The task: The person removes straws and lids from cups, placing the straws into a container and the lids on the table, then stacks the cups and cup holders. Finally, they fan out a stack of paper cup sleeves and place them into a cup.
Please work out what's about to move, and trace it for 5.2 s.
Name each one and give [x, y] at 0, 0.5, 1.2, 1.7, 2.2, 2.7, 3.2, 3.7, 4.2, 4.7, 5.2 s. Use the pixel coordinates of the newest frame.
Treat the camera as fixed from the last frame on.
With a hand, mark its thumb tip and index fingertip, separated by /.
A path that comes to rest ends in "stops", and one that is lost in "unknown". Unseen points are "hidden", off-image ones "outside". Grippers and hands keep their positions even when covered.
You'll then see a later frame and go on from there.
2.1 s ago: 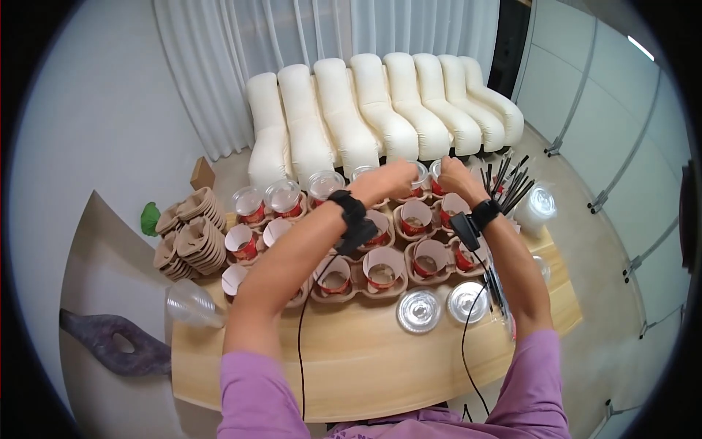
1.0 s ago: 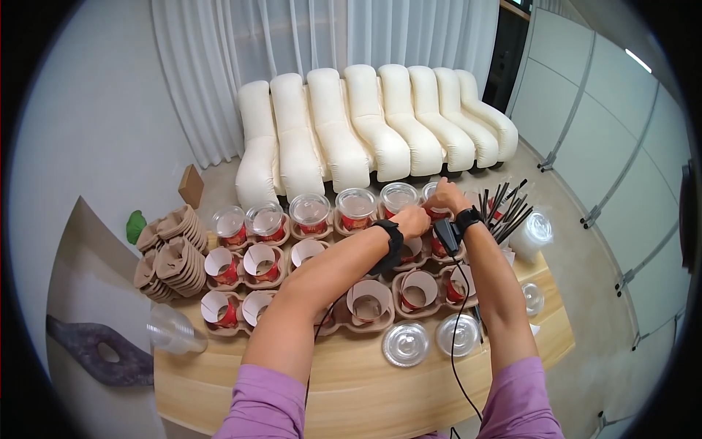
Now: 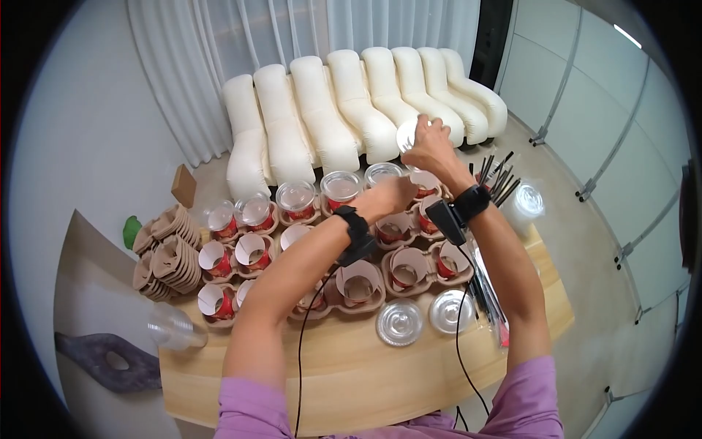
clear plastic cup: [415, 149] [398, 218] [363, 295] [168, 311] [150, 319] [169, 324] hidden hidden hidden hidden hidden
clear plastic lid: [414, 135] [407, 195] [409, 267] [438, 308] [451, 311] stops
clear plastic cup: [383, 182] [383, 182] [383, 182] [383, 182] [383, 182] [383, 182] [383, 182] [383, 186] [385, 186] [387, 160] [387, 226]
clear plastic lid: [383, 175] [383, 175] [383, 175] [383, 175] [383, 175] [383, 175] [383, 175] [386, 175] [388, 175] [389, 144] [379, 203]
left hand: [405, 201]/[403, 194] [418, 248]/[385, 184] [385, 322]/[365, 262] [192, 321]/[141, 286] [157, 319]/[130, 314] [172, 328]/[150, 320] [334, 218]/[325, 188] [388, 196]/[394, 164] [390, 196]/[395, 165] [391, 166]/[386, 121] [378, 208]/[347, 164]
right hand: [411, 152]/[424, 124] [403, 229]/[415, 179] [437, 258]/[430, 263] [421, 309]/[429, 297] [410, 316]/[413, 301] [412, 229]/[419, 225] [403, 202]/[404, 204] [399, 199]/[398, 199] [397, 203]/[400, 203] [398, 203]/[403, 204] [403, 226]/[402, 175]

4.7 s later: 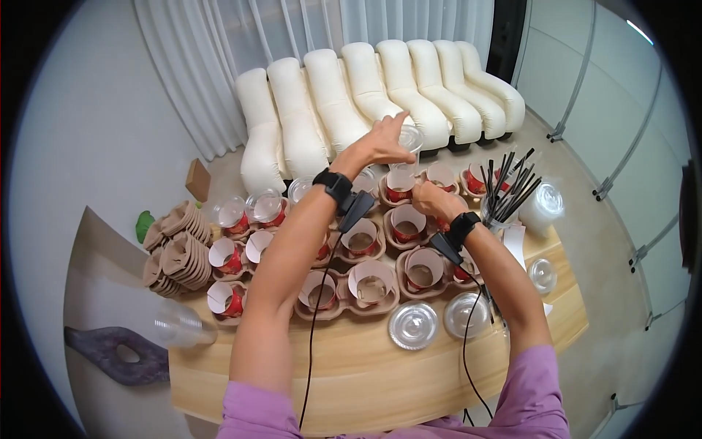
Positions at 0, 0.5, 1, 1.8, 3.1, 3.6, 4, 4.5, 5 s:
clear plastic cup: [404, 156] [402, 228] [391, 299] [327, 323] hidden hidden hidden hidden hidden
clear plastic lid: [405, 138] [394, 201] [398, 270] [422, 312] [466, 316] stops
left hand: [407, 162]/[402, 115] [393, 208]/[360, 160] [410, 290]/[374, 218] [341, 344]/[311, 253] [209, 318]/[175, 277] [346, 189]/[339, 154] [363, 199]/[365, 164] [356, 205]/[370, 167] [360, 202]/[370, 166]
right hand: [414, 201]/[420, 201] [419, 227]/[419, 173] [428, 282]/[420, 264] [437, 314]/[438, 308] [409, 280]/[414, 268] [346, 219]/[349, 215] [376, 209]/[383, 211] [376, 212]/[367, 212] [373, 211]/[375, 212]

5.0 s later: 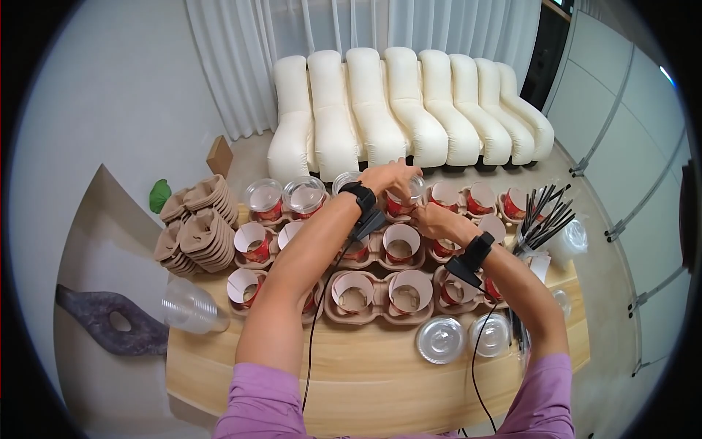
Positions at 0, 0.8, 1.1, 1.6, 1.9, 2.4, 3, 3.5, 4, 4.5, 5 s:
clear plastic cup: [404, 195] [416, 214] [420, 280] [421, 326] [320, 327] [147, 293] [189, 310] hidden hidden hidden hidden
clear plastic lid: [407, 184] [419, 185] [431, 242] [463, 254] [474, 324] [488, 337] stops
clear plastic cup: [347, 190] [347, 190] [347, 190] [347, 190] [347, 190] [347, 190] [347, 190] [347, 190] [360, 200] [360, 199] [360, 168]
clear plastic lid: [347, 183] [347, 183] [347, 183] [347, 183] [347, 183] [347, 183] [347, 183] [347, 183] [361, 191] [361, 190] [359, 150]
left hand: [405, 208]/[418, 174] [432, 193]/[404, 136] [442, 268]/[416, 189] [438, 343]/[432, 238] [339, 339]/[315, 253] [155, 296]/[123, 274] [199, 317]/[168, 293] [337, 212]/[351, 169] [341, 208]/[371, 176] [346, 207]/[372, 177] [354, 183]/[365, 132]
right hand: [415, 219]/[415, 221] [457, 213]/[460, 190] [461, 267]/[456, 247] [499, 262]/[482, 266] [477, 319]/[476, 317] [466, 335]/[474, 326] [442, 320]/[447, 308] [381, 217]/[383, 220] [376, 223]/[380, 223] stops

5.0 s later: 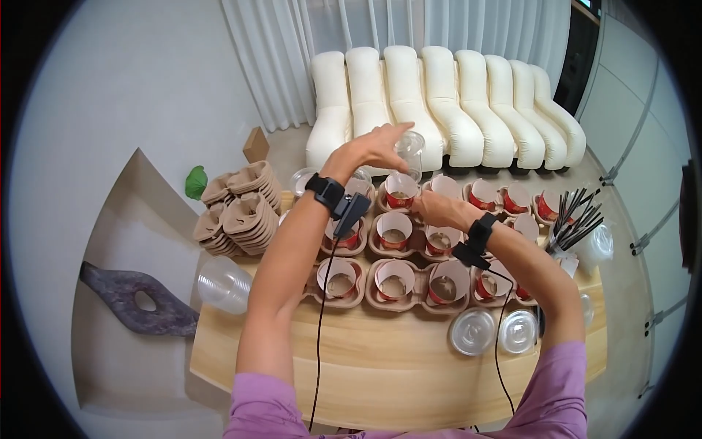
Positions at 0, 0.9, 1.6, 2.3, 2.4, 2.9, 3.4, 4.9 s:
clear plastic cup: [407, 160] [434, 299] [365, 310] [186, 278] [190, 277] [232, 298] hidden hidden
clear plastic lid: [408, 143] [442, 273] [496, 303] [509, 338] [506, 335] [513, 340] stops
left hand: [402, 174]/[413, 127] [443, 301]/[430, 212] [382, 342]/[348, 250] [197, 287]/[156, 262] [205, 286]/[164, 260] [249, 288]/[203, 248] [355, 196]/[356, 161] [366, 205]/[350, 148]
right hand: [420, 215]/[420, 213] [468, 290]/[457, 266] [510, 311]/[508, 304] [493, 331]/[500, 315] [484, 331]/[490, 313] [438, 286]/[440, 267] [374, 211]/[376, 212] [399, 216]/[397, 194]

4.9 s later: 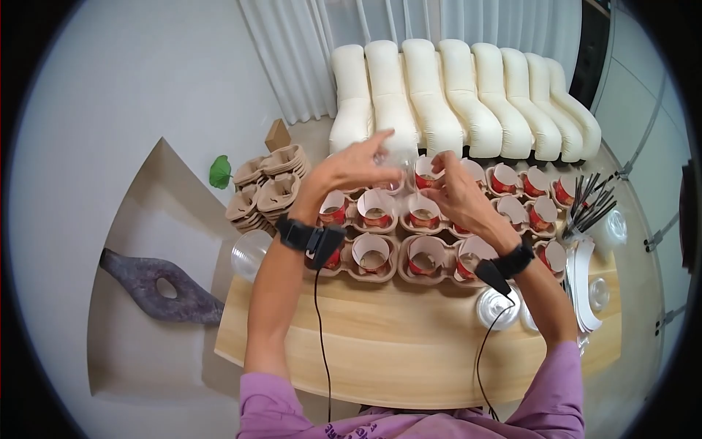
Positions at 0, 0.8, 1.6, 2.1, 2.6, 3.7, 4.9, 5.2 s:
clear plastic cup: [396, 171] [429, 254] [226, 245] [222, 241] [256, 257] [257, 259] hidden hidden
clear plastic lid: [395, 151] [489, 208] [544, 308] stops
clear plastic cup: [343, 174] [343, 174] [343, 174] [343, 174] [343, 174] [346, 171] [356, 143] [416, 247]
clear plastic lid: [341, 164] [341, 164] [341, 164] [341, 164] [341, 164] [346, 160] [355, 121] [418, 220]
left hand: [404, 177]/[385, 129] [446, 275]/[442, 194] [212, 258]/[192, 228] [229, 256]/[196, 231] [268, 269]/[235, 236] [349, 177]/[350, 149] [364, 142]/[326, 95] [423, 249]/[405, 174]
right hand: [432, 190]/[430, 170] [515, 214]/[508, 225] [559, 306]/[563, 302] [559, 298]/[563, 289] [516, 267]/[521, 254] [358, 185]/[361, 186] [378, 190]/[376, 180] [443, 247]/[426, 214]

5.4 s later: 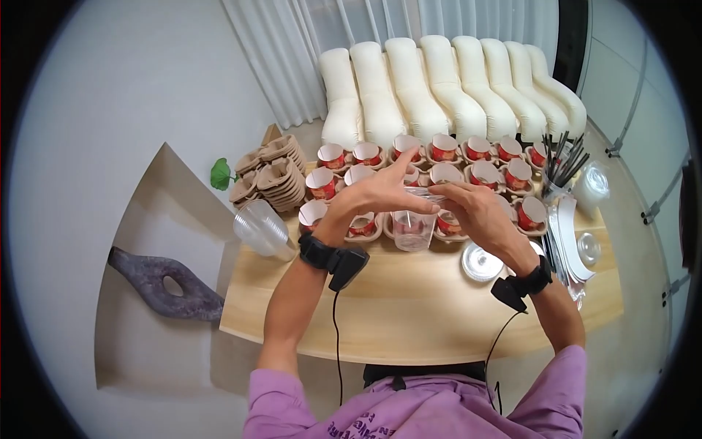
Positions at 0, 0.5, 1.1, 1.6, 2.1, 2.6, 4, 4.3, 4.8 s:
clear plastic cup: [414, 224] [454, 243] [450, 250] [396, 240] [256, 214] [246, 216] [284, 212] stops
clear plastic lid: [418, 195] [460, 228] [483, 212] [529, 258] stops
left hand: [433, 214]/[410, 153] [468, 251]/[462, 186] [462, 269]/[451, 192] [401, 269]/[383, 202] [274, 228]/[220, 199] [253, 222]/[225, 202] [464, 264]/[472, 250] [473, 266]/[484, 249] [474, 274]/[488, 254]
right hand: [445, 210]/[433, 193] [486, 243]/[481, 227] [503, 215]/[500, 211] [549, 254]/[551, 255] [557, 269]/[559, 267] [551, 265]/[550, 263] [540, 212]/[536, 191] [534, 205]/[527, 187] [539, 207]/[534, 188]

